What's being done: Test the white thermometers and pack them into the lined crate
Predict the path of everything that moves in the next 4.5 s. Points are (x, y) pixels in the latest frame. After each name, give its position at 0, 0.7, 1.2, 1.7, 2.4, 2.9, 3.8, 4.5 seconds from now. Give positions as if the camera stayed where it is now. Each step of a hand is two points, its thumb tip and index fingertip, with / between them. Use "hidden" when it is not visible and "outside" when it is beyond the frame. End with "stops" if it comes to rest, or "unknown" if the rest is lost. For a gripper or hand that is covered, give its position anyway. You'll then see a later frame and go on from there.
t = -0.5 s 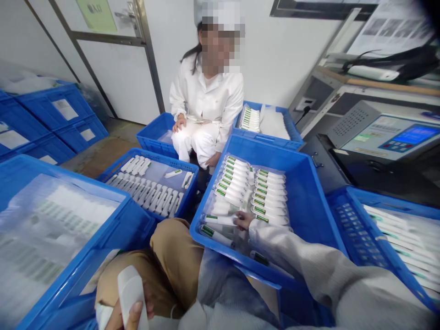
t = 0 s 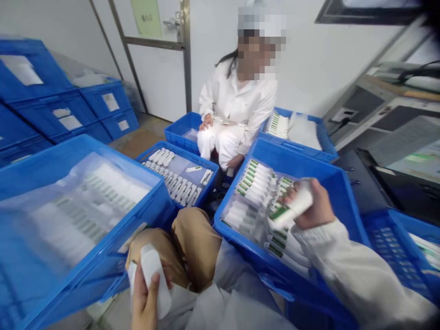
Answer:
white thermometer: (155, 279) (148, 297) (148, 296) (150, 295) (151, 284) (154, 274) (155, 274) (144, 263)
white thermometer: (290, 207) (171, 260) (174, 261) (173, 262) (170, 257) (170, 249) (173, 248) hidden
left hand: (158, 267)/(148, 253) (143, 285)/(128, 275) (143, 282)/(132, 270) (145, 280)/(134, 268) (149, 271)/(146, 258) (140, 266)/(156, 249) (141, 269)/(155, 250) (156, 258)/(148, 247)
right hand: (310, 177)/(295, 189) (165, 253)/(162, 254) (166, 252)/(159, 258) (164, 260)/(160, 260) (165, 255)/(160, 260) (171, 243)/(167, 251) (172, 239)/(161, 246) unknown

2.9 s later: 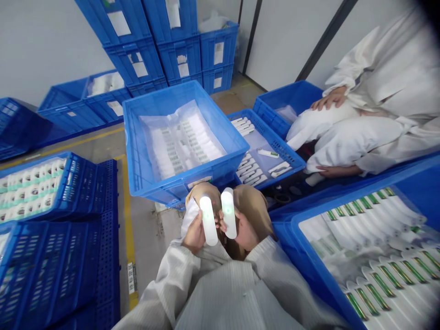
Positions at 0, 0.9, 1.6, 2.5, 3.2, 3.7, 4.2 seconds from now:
white thermometer: (208, 221) (209, 221) (204, 207) (201, 212) (215, 217) (211, 218) (215, 223)
white thermometer: (229, 214) (230, 214) hidden (222, 213) (223, 206) (233, 208) (232, 220)
left hand: (202, 208)/(214, 204) (202, 211)/(213, 204) (215, 211)/(209, 198) (195, 204)/(205, 199) (206, 209)/(219, 205) (205, 209)/(217, 205) (218, 219)/(220, 209)

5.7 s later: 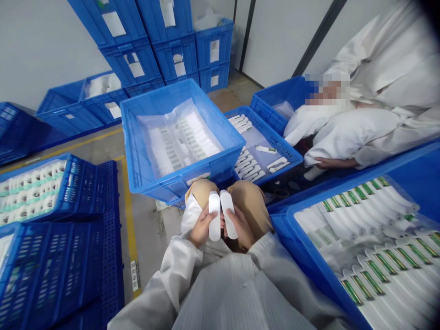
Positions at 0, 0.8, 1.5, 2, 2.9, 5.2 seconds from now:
white thermometer: (214, 216) (213, 216) (198, 222) (196, 222) hidden (214, 212)
white thermometer: (229, 214) (229, 214) (223, 220) (226, 217) (221, 219) (216, 229)
left hand: (217, 211)/(215, 199) (217, 210)/(211, 196) (203, 213)/(194, 196) (199, 212)/(193, 197) unknown
right hand: (226, 208)/(223, 211) (225, 209)/(222, 211) (220, 214)/(215, 215) (225, 211)/(215, 211) (214, 218)/(213, 213) (224, 218)/(214, 210)

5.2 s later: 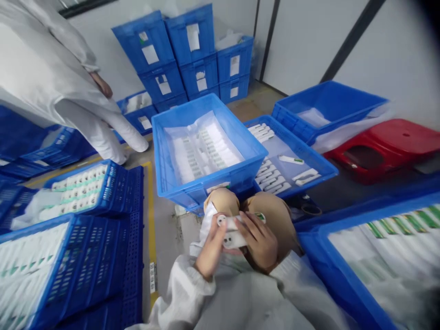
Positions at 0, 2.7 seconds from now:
white thermometer: (235, 222) (192, 176)
white thermometer: (236, 239) (194, 182)
left hand: (225, 215)/(229, 214) (180, 188)/(183, 179)

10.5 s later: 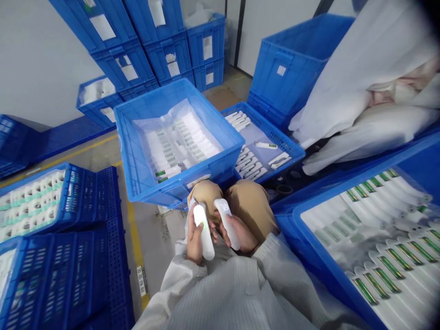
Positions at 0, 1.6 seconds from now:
left hand: (203, 220)/(193, 204) (199, 216)/(210, 214)

